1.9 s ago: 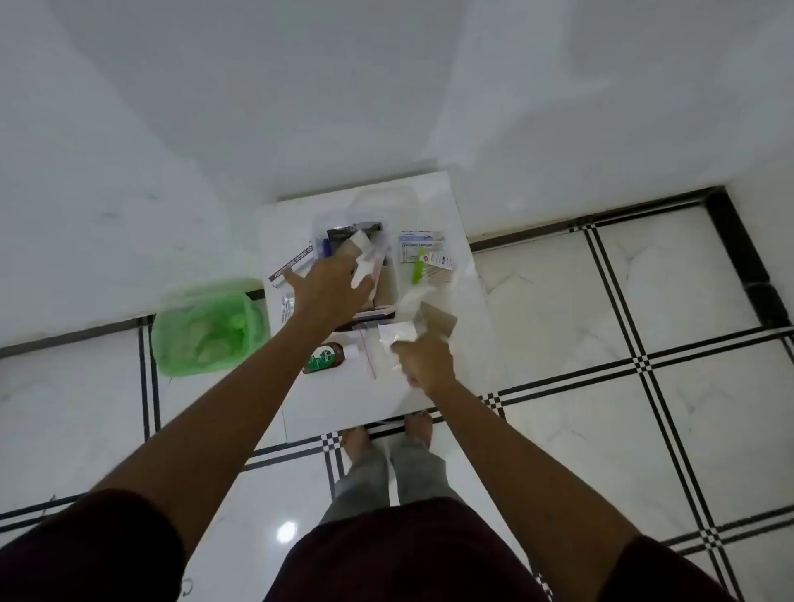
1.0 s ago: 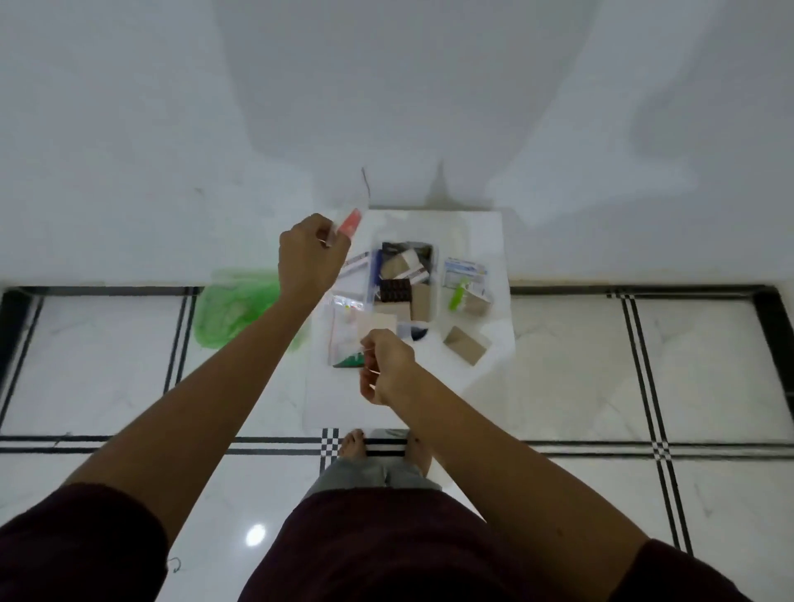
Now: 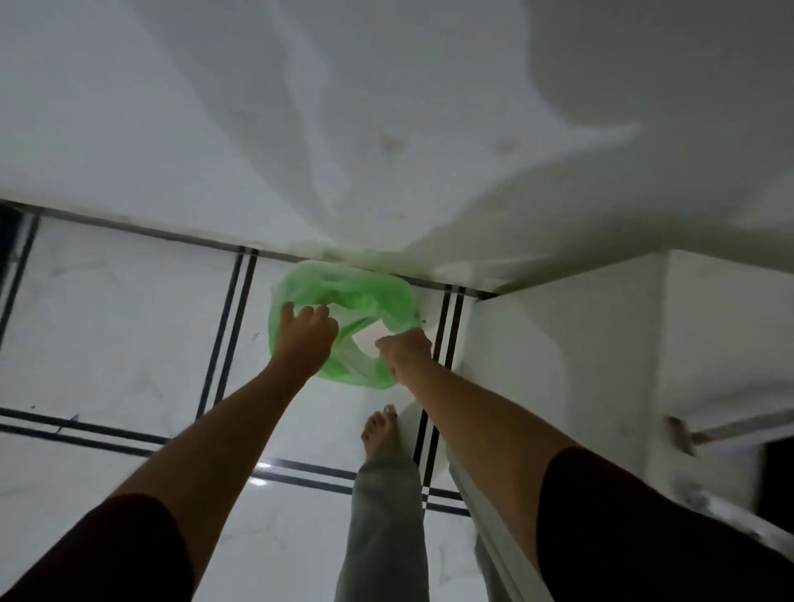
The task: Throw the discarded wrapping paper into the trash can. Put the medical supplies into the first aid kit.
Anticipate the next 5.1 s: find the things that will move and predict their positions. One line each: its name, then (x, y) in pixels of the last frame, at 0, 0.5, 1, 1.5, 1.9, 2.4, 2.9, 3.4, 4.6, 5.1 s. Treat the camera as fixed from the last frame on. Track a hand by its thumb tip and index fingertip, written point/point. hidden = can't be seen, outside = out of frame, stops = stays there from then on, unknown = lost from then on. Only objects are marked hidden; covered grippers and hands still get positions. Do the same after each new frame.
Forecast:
small pink and white wrapper: (348, 326) (326, 323) stops
long narrow ointment box: (734, 429) (734, 429) (744, 424) (753, 419) (761, 415) (702, 371) outside outside outside outside
left hand: (296, 354)/(305, 351) (356, 363)/(348, 360) outside outside outside outside/(792, 422) outside outside outside outside
right hand: (377, 347)/(396, 345) (425, 368)/(425, 379) outside outside outside outside outside outside outside outside

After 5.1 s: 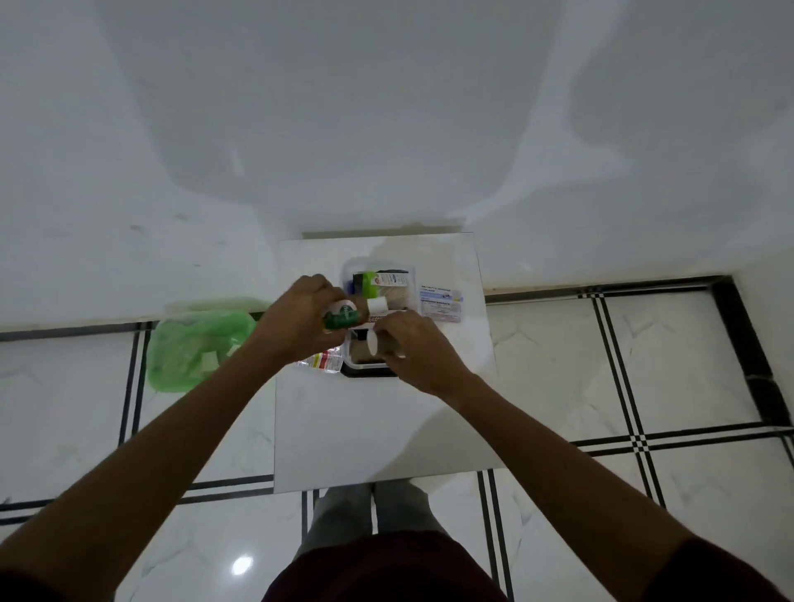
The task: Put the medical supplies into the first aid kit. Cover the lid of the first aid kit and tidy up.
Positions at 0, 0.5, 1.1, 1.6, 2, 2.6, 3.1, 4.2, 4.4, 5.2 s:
brown antiseptic bottle with green label: (347, 313) (383, 329) (374, 323) (374, 323) (374, 323) (374, 323) (374, 323) hidden hidden hidden
silver pill strip with red and yellow stripes: (325, 360) (324, 357) (323, 352) (319, 355) (300, 291) (358, 283) (351, 289) (307, 296) (307, 296) hidden
white and blue medicine packet: (440, 303) (440, 303) (436, 299) (433, 307) (454, 301) (387, 323) (385, 321) (345, 329) (345, 329) hidden
clear plastic first aid box: (380, 315) (380, 315) (380, 315) (380, 315) (380, 315) (380, 315) (380, 315) (330, 314) (354, 322) (357, 324)
black lid with first aid label: (370, 372) (370, 372) (370, 372) (370, 372) (370, 372) (370, 372) (370, 372) (404, 314) (410, 304) (356, 315)
left hand: (342, 335)/(340, 301) (373, 341)/(374, 315) (323, 354)/(322, 317) (312, 359)/(308, 354) (294, 295)/(290, 299) (357, 290)/(343, 299) (343, 292)/(345, 296) (297, 344)/(291, 339) (320, 348)/(315, 343) (320, 305)/(329, 303)
right hand: (386, 350)/(381, 336) (406, 372)/(396, 363) (441, 315)/(442, 287) (430, 320)/(444, 306) (452, 303)/(465, 313) (396, 322)/(401, 323) (396, 326)/(428, 310) (420, 334)/(427, 330) (420, 313)/(417, 300) (324, 344)/(338, 316)

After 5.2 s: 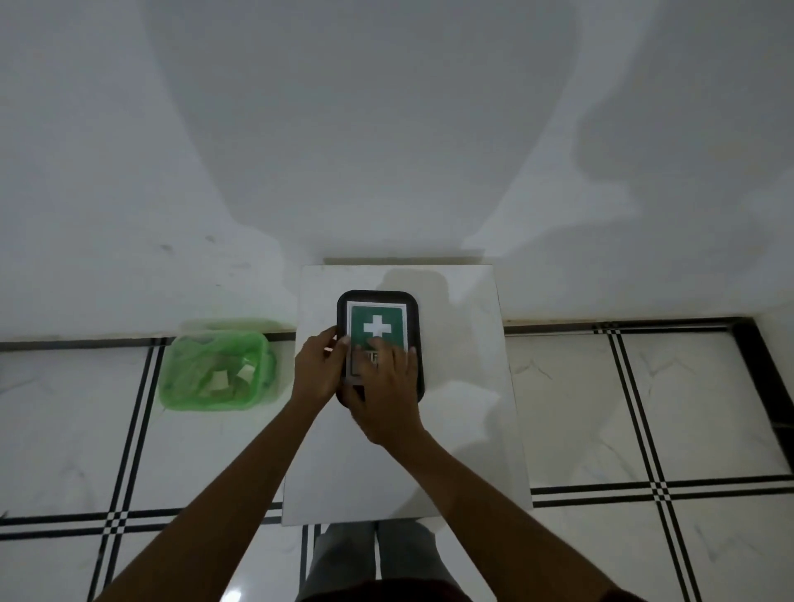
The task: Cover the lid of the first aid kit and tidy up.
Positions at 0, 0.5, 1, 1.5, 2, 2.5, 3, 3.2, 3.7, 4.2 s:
left hand: (343, 333)/(352, 331) (338, 334)/(347, 336) (352, 339)/(335, 315) (354, 340)/(353, 345) (377, 343)/(358, 309) (381, 343)/(355, 309) (348, 313)/(346, 329) (344, 312)/(359, 335) (346, 312)/(361, 336) (355, 292)/(355, 304)
right hand: (345, 373)/(361, 345) (412, 340)/(421, 338) (425, 336)/(427, 340) (417, 337)/(421, 349) (393, 346)/(425, 318) (395, 332)/(425, 302) (409, 325)/(422, 302) (412, 306)/(418, 307) (421, 288)/(419, 303) (417, 283)/(415, 306)

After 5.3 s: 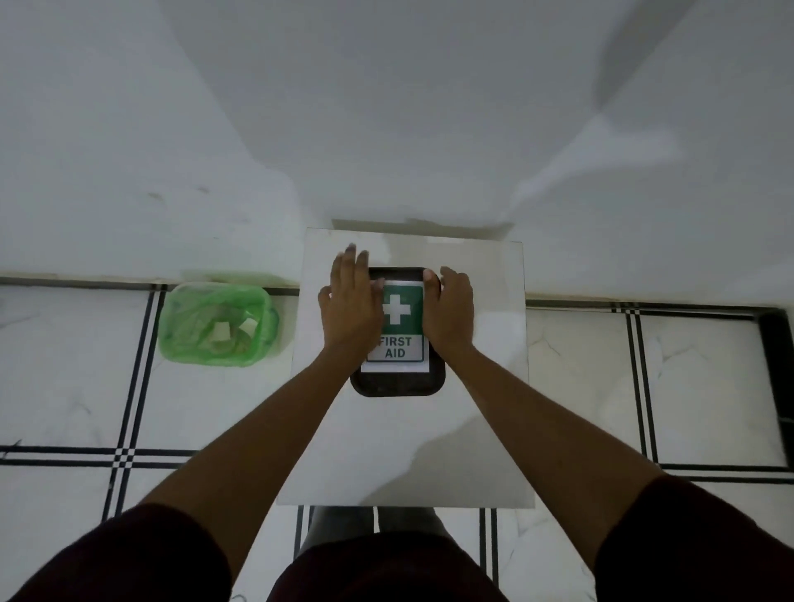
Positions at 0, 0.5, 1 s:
left hand: (375, 278)/(362, 256) (392, 344)/(378, 299) (386, 346)/(377, 306)
right hand: (430, 272)/(435, 275) (406, 336)/(428, 295) (414, 334)/(431, 301)

